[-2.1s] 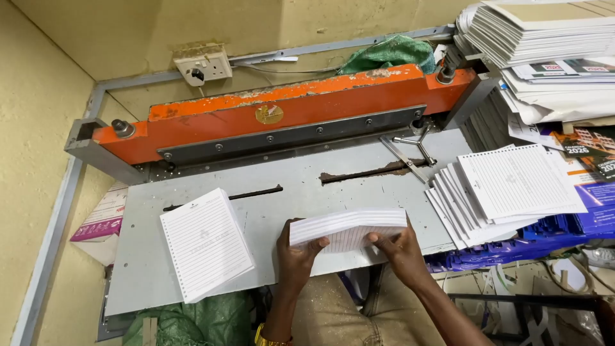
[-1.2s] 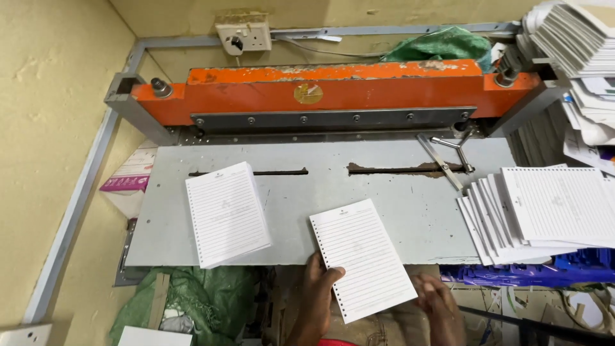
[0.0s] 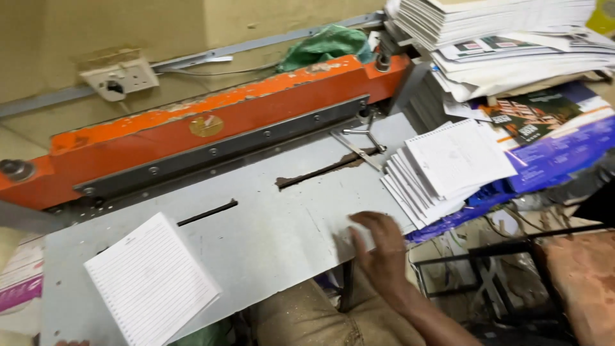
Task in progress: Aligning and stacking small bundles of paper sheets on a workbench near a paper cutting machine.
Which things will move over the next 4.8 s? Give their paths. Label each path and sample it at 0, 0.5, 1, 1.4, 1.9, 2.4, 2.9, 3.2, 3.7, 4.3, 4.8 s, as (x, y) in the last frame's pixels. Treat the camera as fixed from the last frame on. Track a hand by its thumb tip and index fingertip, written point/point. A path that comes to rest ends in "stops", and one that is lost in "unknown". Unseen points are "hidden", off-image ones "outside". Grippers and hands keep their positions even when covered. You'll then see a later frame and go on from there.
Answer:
bundle of lined punched paper: (458, 159) (458, 159) (462, 153) (470, 155) (448, 184) (373, 213) (316, 225) (318, 229) (316, 233) (294, 251) (287, 280)
left hand: (118, 318)/(100, 309) (236, 277)/(243, 268) (347, 257)/(355, 252) (408, 224)/(401, 211) (427, 193)/(402, 196) (341, 234)/(325, 211) (304, 255)/(266, 210) (303, 250)/(262, 209) (303, 247)/(263, 212) (270, 238)/(252, 225) (244, 247)/(244, 223)
right hand: (350, 230)/(353, 218) (446, 202)/(448, 177) (452, 194)/(449, 175) (463, 179)/(468, 168) (421, 235)/(420, 219) (408, 212)/(406, 188) (340, 238)/(341, 183) (346, 232)/(348, 184) (344, 234)/(342, 194) (335, 265)/(328, 235) (317, 326)/(306, 287)

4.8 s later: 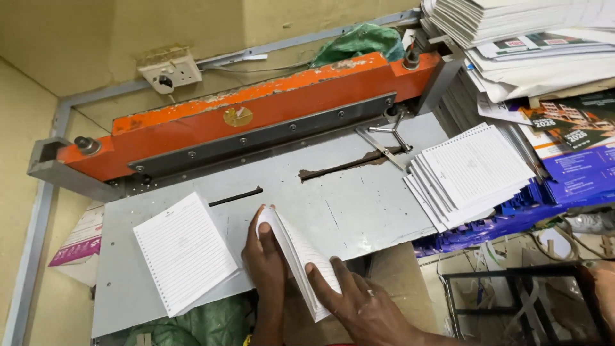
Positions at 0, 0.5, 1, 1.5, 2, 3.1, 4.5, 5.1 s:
bundle of lined punched paper: (298, 261) (314, 229) (324, 226) (323, 232) (331, 216) (327, 229) (331, 226) (327, 258)
left hand: (262, 227)/(265, 207) (257, 250)/(262, 226) (304, 236)/(292, 227) (309, 247)/(286, 220) (297, 240)/(283, 222) (308, 248)/(280, 214) (311, 236)/(296, 222) (307, 274)/(297, 256)
right hand: (324, 310)/(315, 270) (351, 228)/(361, 205) (352, 229)/(359, 211) (343, 247)/(344, 229) (355, 224)/(367, 205) (393, 245)/(404, 167) (354, 236)/(364, 216) (401, 269)/(386, 247)

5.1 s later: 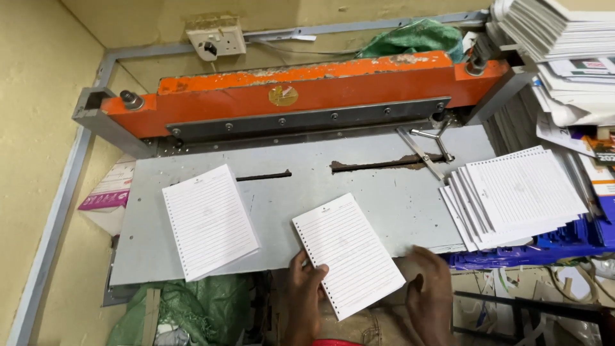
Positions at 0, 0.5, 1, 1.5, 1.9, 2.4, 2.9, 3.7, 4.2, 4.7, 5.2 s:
bundle of lined punched paper: (348, 255) (297, 255) (202, 223) stops
bundle of lined punched paper: (524, 190) (524, 190) (524, 190) (524, 190) (524, 190) (518, 202) (503, 243) (353, 228) (341, 230) (351, 250) (361, 252)
left hand: (324, 267)/(314, 247) (270, 269)/(260, 238) (178, 232)/(176, 213) (147, 244)/(148, 232) (268, 247)/(273, 240) (260, 263)/(265, 260) (457, 273)/(412, 202) (325, 242)/(307, 208) (316, 221)/(304, 205) (310, 246)/(314, 229) (316, 261)/(330, 239)
right hand: (420, 280)/(409, 255) (347, 269)/(341, 251) (247, 224)/(243, 214) (424, 218)/(431, 203) (476, 186)/(474, 147) (489, 200)/(481, 165) (484, 254)/(484, 221) (381, 246)/(386, 189) (368, 246)/(381, 217) (371, 240)/(374, 225) (390, 248)/(381, 209)

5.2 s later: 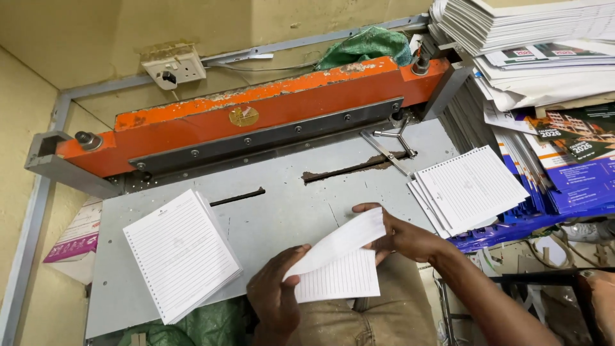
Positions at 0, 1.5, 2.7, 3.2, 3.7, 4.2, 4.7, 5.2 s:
bundle of lined punched paper: (336, 258) (333, 267) (183, 254) stops
bundle of lined punched paper: (471, 189) (471, 189) (471, 189) (469, 187) (467, 218) (399, 253) (345, 232) (346, 247)
left hand: (292, 274)/(305, 250) (320, 283)/(316, 263) unknown
right hand: (366, 248)/(353, 212) (410, 273)/(394, 269) (445, 172)/(450, 163) (504, 174)/(522, 181) (503, 237)/(488, 236) (416, 256)/(406, 253) (369, 239)/(370, 198) (365, 252)/(368, 228)

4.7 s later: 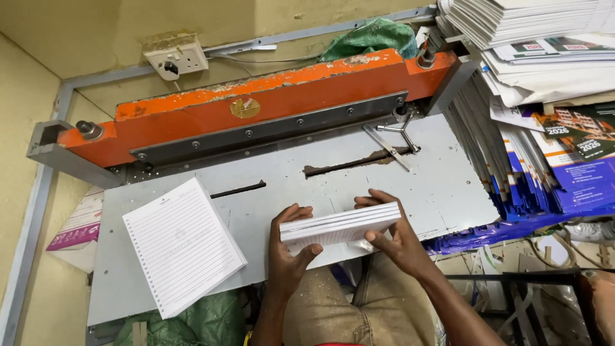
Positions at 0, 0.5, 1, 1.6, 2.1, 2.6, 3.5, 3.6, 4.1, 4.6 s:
bundle of lined punched paper: (340, 226) (340, 247) (331, 242) (346, 222) (343, 230) (343, 262) (182, 249) (181, 242) (202, 238) (219, 309)
left hand: (320, 246)/(297, 209) (309, 242)/(297, 227) (298, 236)/(300, 218) (318, 239)/(301, 208) (319, 236)/(303, 221) (328, 279)/(323, 263) (141, 272)/(119, 255) (117, 281)/(101, 262) (250, 312)/(227, 305) (158, 337)/(170, 314)
right hand: (368, 235)/(371, 195) (364, 249)/(368, 225) (361, 288)/(352, 239) (374, 232)/(378, 195) (372, 235)/(373, 235) (404, 275)/(403, 263) (221, 235)/(218, 228) (225, 224)/(223, 227) (181, 168)/(187, 180) (289, 283)/(284, 269)

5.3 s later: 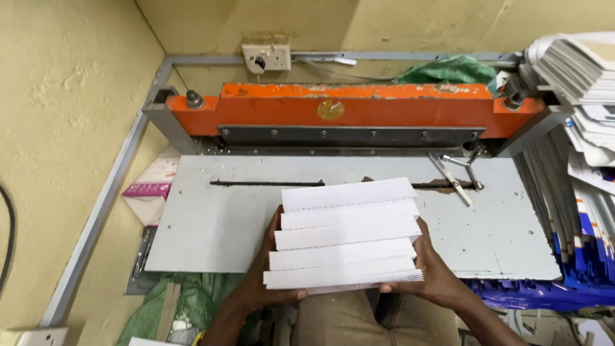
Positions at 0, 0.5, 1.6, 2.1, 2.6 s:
bundle of lined punched paper: (343, 278) (362, 250) (372, 226) (372, 260) outside
left hand: (305, 293)/(280, 207) (330, 256)/(305, 189) unknown
right hand: (383, 285)/(410, 209) (392, 263)/(408, 204) (387, 224)/(391, 173) (392, 344)/(425, 284) outside

